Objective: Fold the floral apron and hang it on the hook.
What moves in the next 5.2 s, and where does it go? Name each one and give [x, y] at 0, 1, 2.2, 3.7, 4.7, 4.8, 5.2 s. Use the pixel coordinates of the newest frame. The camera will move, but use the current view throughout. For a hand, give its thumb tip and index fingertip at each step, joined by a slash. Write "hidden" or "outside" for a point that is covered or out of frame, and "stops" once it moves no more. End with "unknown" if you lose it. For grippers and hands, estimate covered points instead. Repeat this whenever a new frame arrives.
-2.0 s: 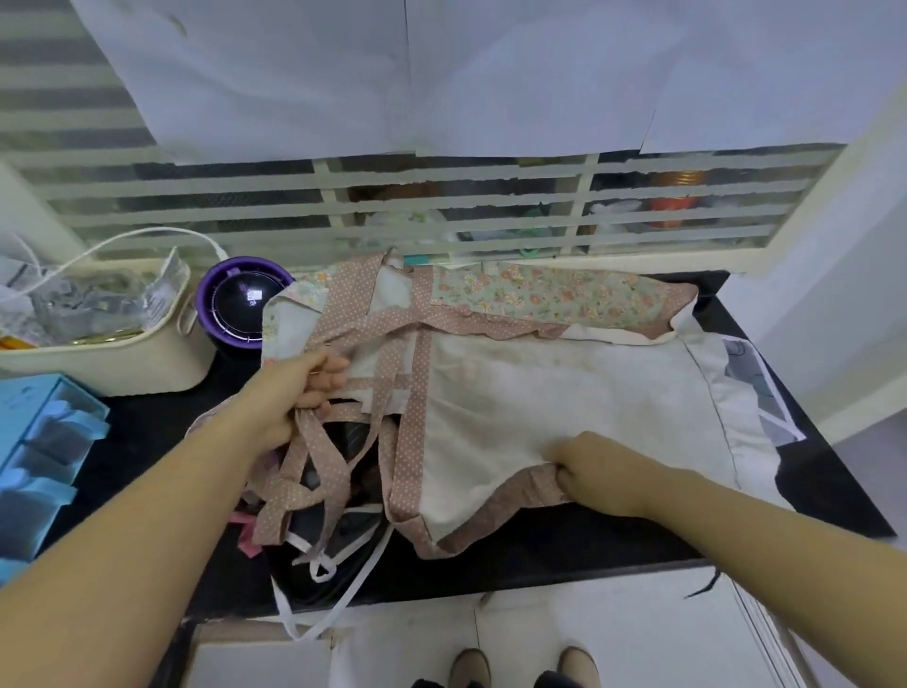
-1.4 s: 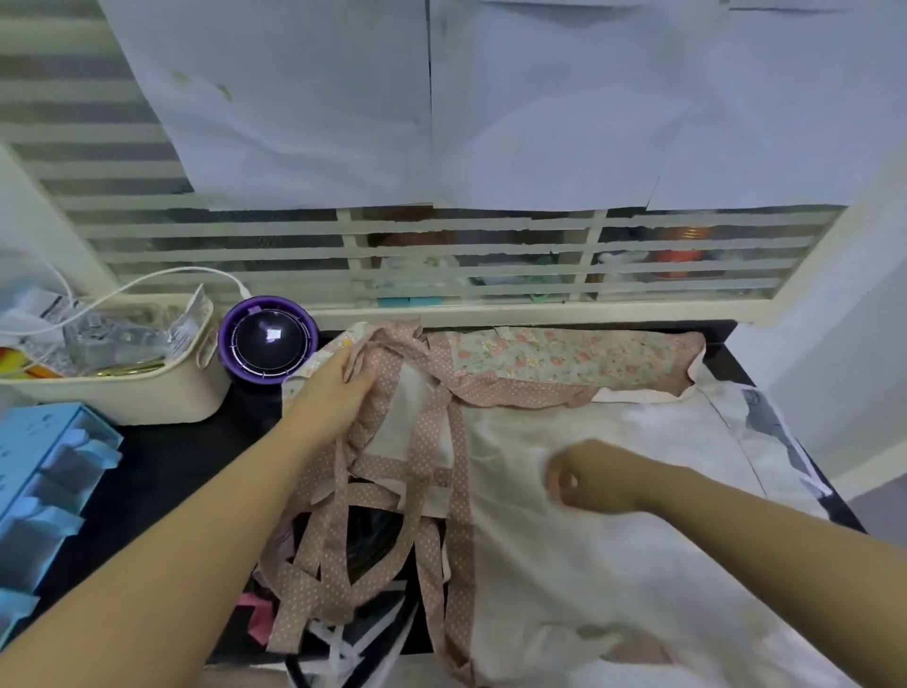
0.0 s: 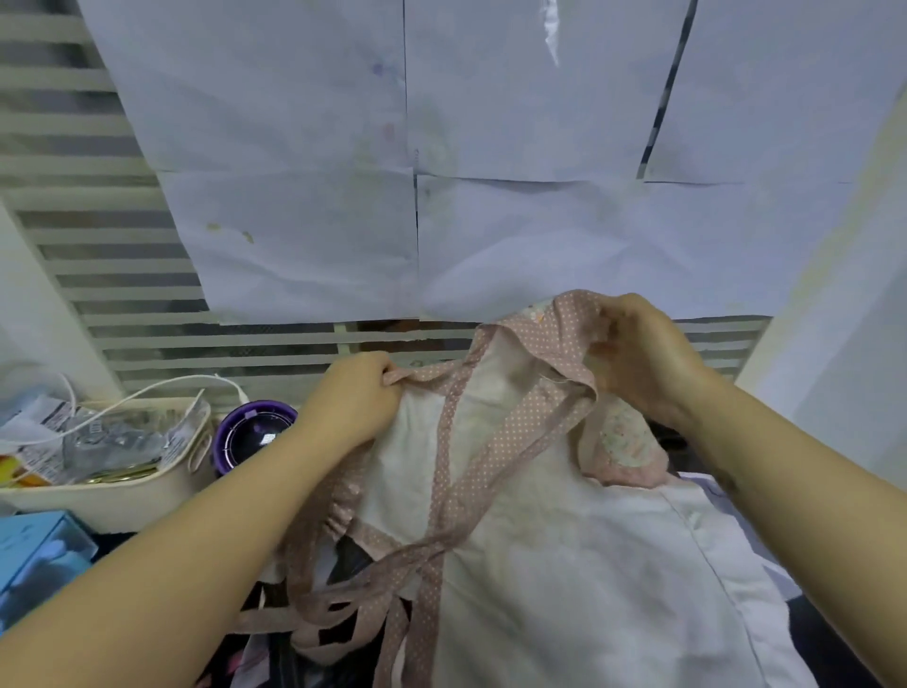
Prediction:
floral apron with pink dotted trim: [517, 496] [570, 595] [519, 434] [479, 319] [479, 385] [482, 375] [499, 333]
left hand: [387, 377]/[389, 393] [434, 569]/[425, 588] [554, 234]/[568, 229] [251, 94]/[279, 117] [220, 189]/[218, 199] [202, 152]/[217, 163] [248, 93]/[193, 144]
right hand: [582, 305]/[566, 316] [666, 387]/[648, 348] [606, 389]/[646, 320] [853, 119]/[810, 116] [784, 247]/[751, 229] [787, 234]/[773, 205] [819, 176]/[840, 140]

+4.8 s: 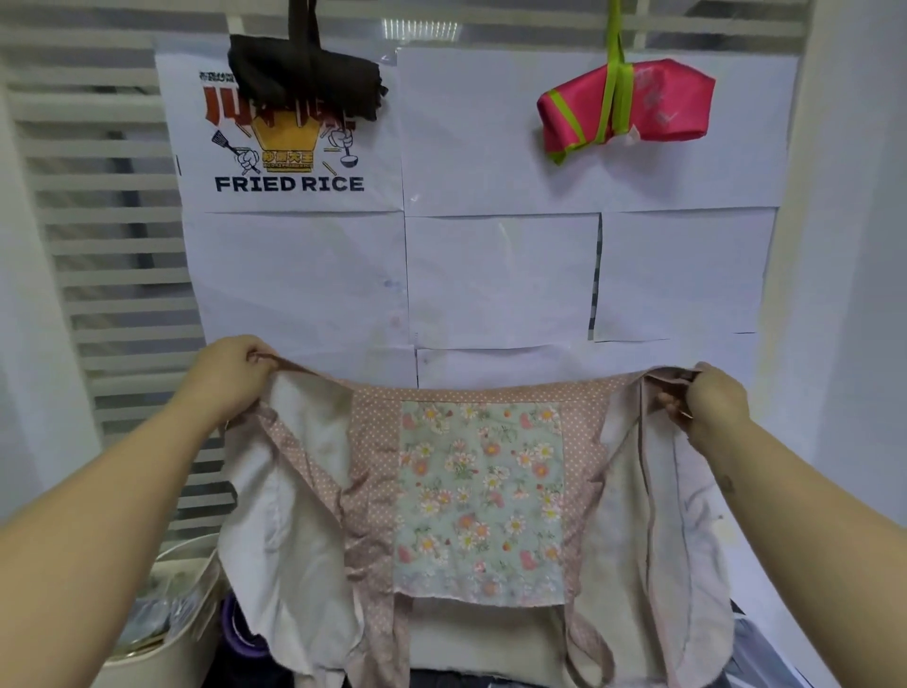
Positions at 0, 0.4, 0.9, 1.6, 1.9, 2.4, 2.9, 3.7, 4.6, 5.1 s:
floral apron with pink dotted trim: [479, 518] [489, 481] [542, 445] [510, 662] outside outside outside outside stops
left hand: [265, 357]/[273, 362] [308, 325]/[269, 360] [241, 193]/[231, 197] [356, 503]/[341, 506] [332, 534]/[328, 533] [398, 675]/[380, 646] outside outside/[364, 676] [388, 687]/outside outside
right hand: [698, 386]/[684, 364] [699, 351]/[706, 327] [748, 292]/[830, 224] [676, 513]/[675, 502] [667, 565]/[654, 561] [555, 671]/[571, 625] [583, 682]/[576, 659] outside outside outside

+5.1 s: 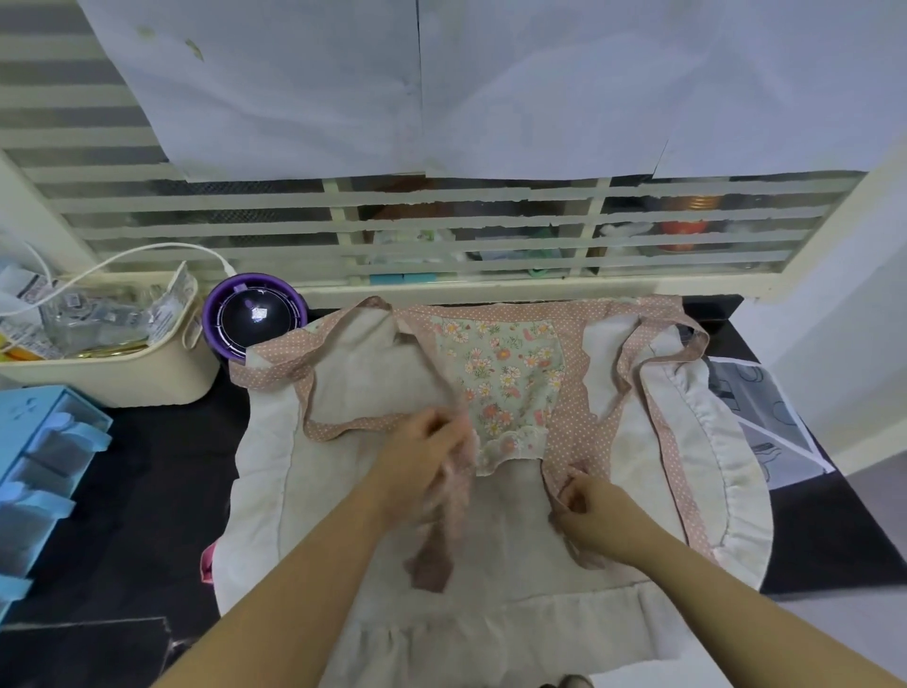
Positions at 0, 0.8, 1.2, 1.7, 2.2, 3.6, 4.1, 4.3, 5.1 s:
floral apron with pink dotted trim: [499, 475] [496, 481] [497, 473] [501, 472] [493, 472] [556, 440] [462, 458] [456, 448] [465, 461]
left hand: [467, 420]/[468, 435] [403, 475]/[402, 489] [437, 421]/[425, 439] [448, 418]/[437, 382] [535, 465]/[535, 408] [559, 427]/[580, 426] [345, 398]/[344, 379] [304, 360]/[317, 356] [358, 410]/[353, 404]
right hand: [559, 513]/[575, 522] [560, 508]/[598, 519] [556, 430]/[598, 407] [609, 440]/[626, 395] [691, 441]/[728, 437] [634, 339]/[604, 240] [382, 463]/[342, 408] [366, 482]/[330, 425] [483, 327]/[466, 334]

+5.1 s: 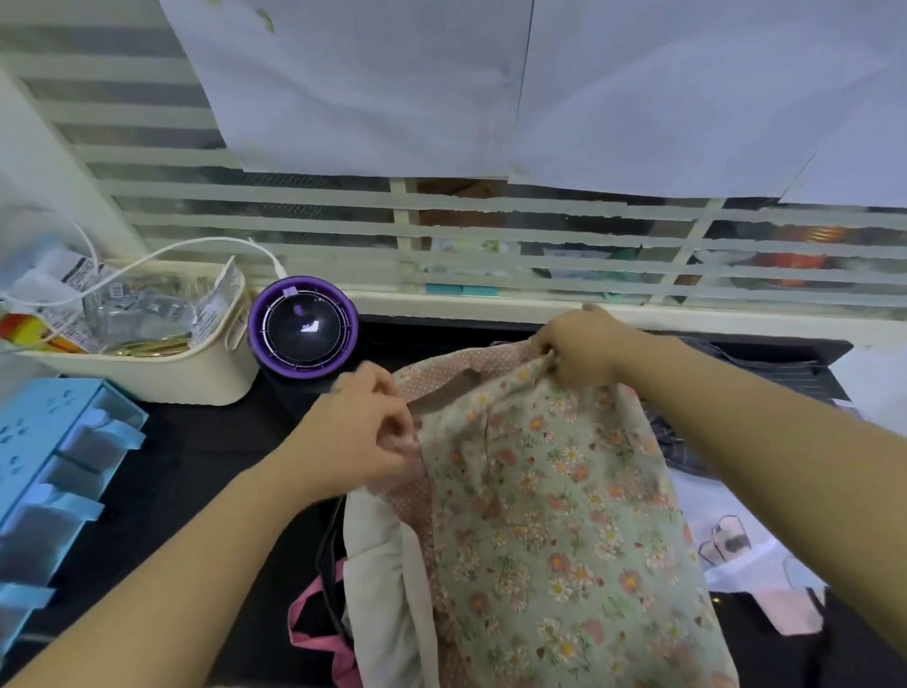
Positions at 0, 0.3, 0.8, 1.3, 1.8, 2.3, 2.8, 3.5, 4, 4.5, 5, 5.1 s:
floral apron with pink dotted trim: [531, 525] [539, 509] [516, 486] [519, 474] [553, 409] [644, 191] [736, 346] [583, 476] [570, 471] [568, 472] [565, 483] [569, 482]
left hand: [413, 451]/[408, 445] [486, 464]/[480, 419] [432, 400]/[414, 380] [448, 385]/[422, 381] [484, 210]/[408, 199] outside outside [445, 311]/[439, 290] [428, 438]/[415, 411] [442, 426]/[461, 400] [477, 407]/[474, 408] [490, 396]/[485, 398]
right hand: [558, 363]/[536, 367] [556, 363]/[533, 375] [548, 350]/[560, 342] [568, 314]/[582, 321] [835, 126]/[848, 146] outside outside [696, 285]/[698, 278] [428, 426]/[453, 367] [463, 405]/[469, 379] [554, 384]/[525, 366] [558, 384]/[528, 365]

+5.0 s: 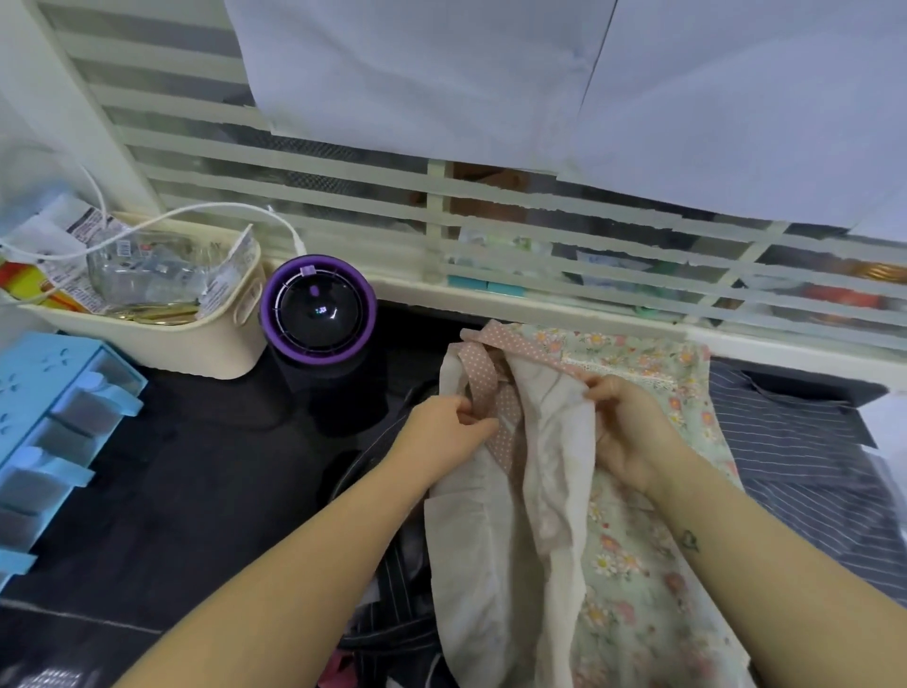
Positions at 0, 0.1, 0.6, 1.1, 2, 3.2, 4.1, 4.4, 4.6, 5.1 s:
floral apron with pink dotted trim: [581, 511] [585, 510] [581, 524] [590, 514] [596, 557] [627, 520] [550, 466] [559, 454] [567, 463] [565, 463]
left hand: [493, 416]/[489, 416] [508, 406]/[502, 406] [385, 338]/[409, 321] [317, 463]/[319, 452] [476, 669]/[470, 598] [519, 501]/[530, 497] [463, 391]/[455, 387] [589, 488]/[597, 453] [583, 494]/[568, 410] [574, 478]/[557, 402]
right hand: [580, 404]/[554, 383] [584, 404]/[555, 381] [563, 416]/[531, 402] [457, 461]/[463, 420] [726, 614]/[744, 614] [893, 575]/[846, 564] [587, 447]/[598, 390] [580, 444]/[588, 389] [619, 442]/[631, 395] [623, 592]/[604, 498]

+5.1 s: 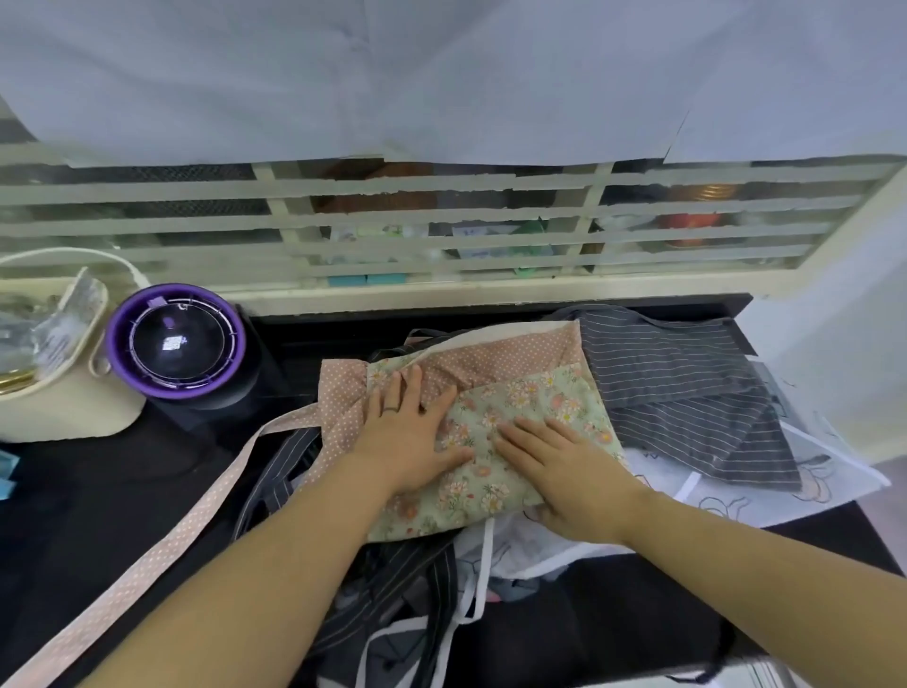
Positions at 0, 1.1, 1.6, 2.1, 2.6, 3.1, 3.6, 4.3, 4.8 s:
floral apron with pink dotted trim: [468, 433] [464, 420] [474, 491] [488, 476] [478, 460] [474, 469] [481, 457] [444, 460] [426, 472]
left hand: [474, 445]/[451, 377] [494, 495]/[467, 409] [434, 567]/[489, 499] [407, 449]/[376, 461] [438, 444]/[461, 395] [535, 482]/[517, 421] [524, 454]/[526, 413] [365, 423]/[433, 443] [404, 470]/[365, 455]
right hand: [538, 540]/[512, 456] [542, 435]/[507, 411] [590, 541]/[567, 538] [598, 466]/[584, 450] [592, 403]/[595, 431] [585, 423]/[602, 449] [580, 431]/[565, 419] [389, 446]/[413, 443] [439, 470]/[451, 420]

